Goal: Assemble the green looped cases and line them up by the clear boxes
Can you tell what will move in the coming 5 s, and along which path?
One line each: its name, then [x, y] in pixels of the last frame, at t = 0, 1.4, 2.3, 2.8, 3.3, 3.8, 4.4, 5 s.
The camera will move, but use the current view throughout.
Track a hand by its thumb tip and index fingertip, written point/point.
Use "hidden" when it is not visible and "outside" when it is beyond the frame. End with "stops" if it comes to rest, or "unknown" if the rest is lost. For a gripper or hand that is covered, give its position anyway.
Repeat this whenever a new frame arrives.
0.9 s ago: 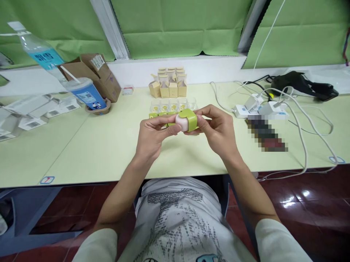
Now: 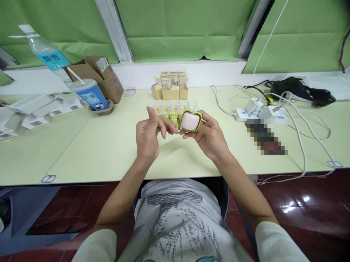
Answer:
white case with green looped cap: [190, 122] [190, 128] [201, 103] [194, 113] [192, 117] stops
green looped cap: hidden hidden [196, 132] [196, 132] [196, 132] [196, 132] [196, 132] [188, 130]
white rounded case body: hidden hidden hidden hidden hidden hidden [201, 115] [211, 106]
left hand: [151, 103]/[165, 131] [190, 132]/[188, 120] [173, 110]/[171, 109] [149, 113]/[148, 115] [154, 115]/[152, 115] [153, 115]/[152, 116] [167, 115]/[168, 119] [195, 139]/[200, 139]
right hand: [190, 119]/[191, 120] [187, 123]/[189, 125] [197, 106]/[195, 95] [195, 115]/[192, 110] [191, 119]/[189, 114] [192, 118]/[189, 115] [202, 113]/[203, 105] [207, 108]/[207, 99]

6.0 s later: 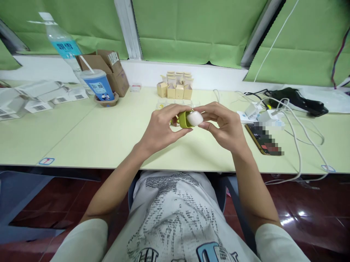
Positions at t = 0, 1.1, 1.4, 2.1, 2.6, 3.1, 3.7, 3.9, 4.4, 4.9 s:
green looped cap: [184, 119] [184, 119] [183, 121] hidden hidden hidden [189, 112] [193, 115] [194, 113] [197, 112]
white rounded case body: [195, 118] [192, 114] [186, 112] [188, 118] [188, 121] [188, 121] [182, 114] [186, 115] [191, 120] [195, 121]
left hand: [192, 129]/[194, 112] [202, 137]/[185, 114] [204, 128]/[185, 104] [194, 126]/[199, 112] [196, 127]/[201, 116] [199, 126]/[200, 116] [199, 125]/[189, 108] [196, 122]/[187, 108] [196, 117]/[192, 107] [196, 116]/[190, 113]
right hand: [197, 124]/[192, 112] [196, 118]/[192, 105] [187, 121]/[185, 105] [197, 123]/[188, 116] [196, 124]/[188, 120] [196, 123]/[189, 116] [191, 121]/[194, 121] [195, 114]/[197, 118] [195, 110]/[196, 115] [195, 110]/[194, 115]

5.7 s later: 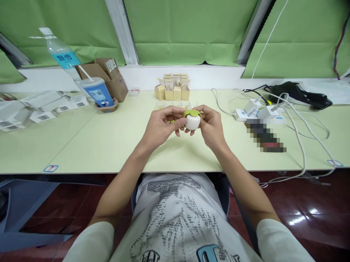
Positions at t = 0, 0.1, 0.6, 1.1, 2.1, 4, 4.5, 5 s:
green looped cap: [192, 114] [192, 113] [189, 114] [187, 110] [198, 116] [194, 121] stops
left hand: [195, 121]/[189, 116] [194, 119]/[189, 114] [198, 129]/[187, 114] [191, 119]/[183, 111] [158, 124]/[151, 114] [154, 100]/[156, 104] [154, 100]/[156, 106] [157, 102]/[155, 111]
right hand: [189, 109]/[190, 114] [189, 109]/[191, 114] [189, 109]/[190, 115] [196, 104]/[185, 113] [197, 118]/[197, 115] [194, 106]/[195, 99] [199, 100]/[198, 101] [199, 103]/[197, 102]

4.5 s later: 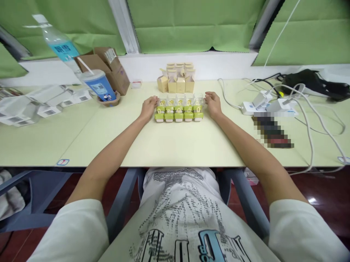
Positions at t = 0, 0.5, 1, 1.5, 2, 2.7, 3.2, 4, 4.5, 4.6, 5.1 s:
green looped cap: [199, 115] [199, 115] [199, 115] [199, 115] [199, 115] [199, 115] [208, 88] [200, 97] [198, 102] stops
white rounded case body: [199, 119] [199, 119] [199, 119] [199, 119] [199, 119] [199, 120] [206, 92] [200, 101] hidden hidden hidden
left hand: [157, 93]/[159, 99] [160, 95]/[158, 105] [159, 94]/[160, 101] [156, 95]/[157, 98] [159, 98]/[159, 102] [157, 100]/[158, 104] [152, 100]/[155, 102] [155, 101]/[157, 104] stops
right hand: [204, 92]/[203, 93] [204, 96]/[202, 94] [204, 98]/[201, 96] [207, 97]/[205, 94] [210, 94]/[206, 93] [195, 112]/[201, 111] [208, 81]/[213, 86] [200, 90]/[202, 94] [199, 95]/[198, 97] [199, 96]/[198, 98] [197, 97]/[197, 100]

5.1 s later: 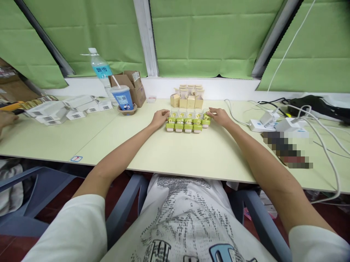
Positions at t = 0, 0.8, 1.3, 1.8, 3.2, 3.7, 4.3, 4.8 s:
white case with green looped cap: [206, 124] [206, 124] [206, 124] [206, 124] [206, 109] [208, 109] [207, 113] [206, 114]
right hand: [206, 113]/[206, 116] [211, 108]/[210, 111] [211, 115]/[210, 116] [211, 110]/[210, 109] [205, 100]/[209, 103] [206, 100]/[206, 104] [204, 107]/[207, 111] [202, 109]/[206, 111]

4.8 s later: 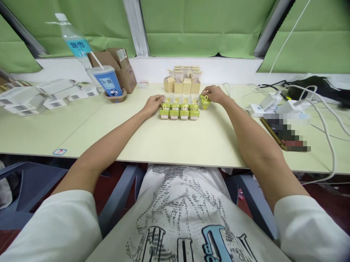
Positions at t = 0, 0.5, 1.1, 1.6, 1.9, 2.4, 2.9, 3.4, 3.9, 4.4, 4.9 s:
white case with green looped cap: [194, 114] [194, 114] [194, 114] [195, 114] [194, 91] [195, 95] stops
right hand: [200, 93]/[203, 96] [187, 91]/[190, 94] [194, 104]/[194, 103] [196, 108]/[198, 106] [200, 85]/[197, 87] [202, 87]/[197, 89] [200, 91]/[198, 91] [202, 91]/[197, 92] [198, 96]/[193, 92] [197, 100]/[192, 93] [195, 98]/[191, 93]

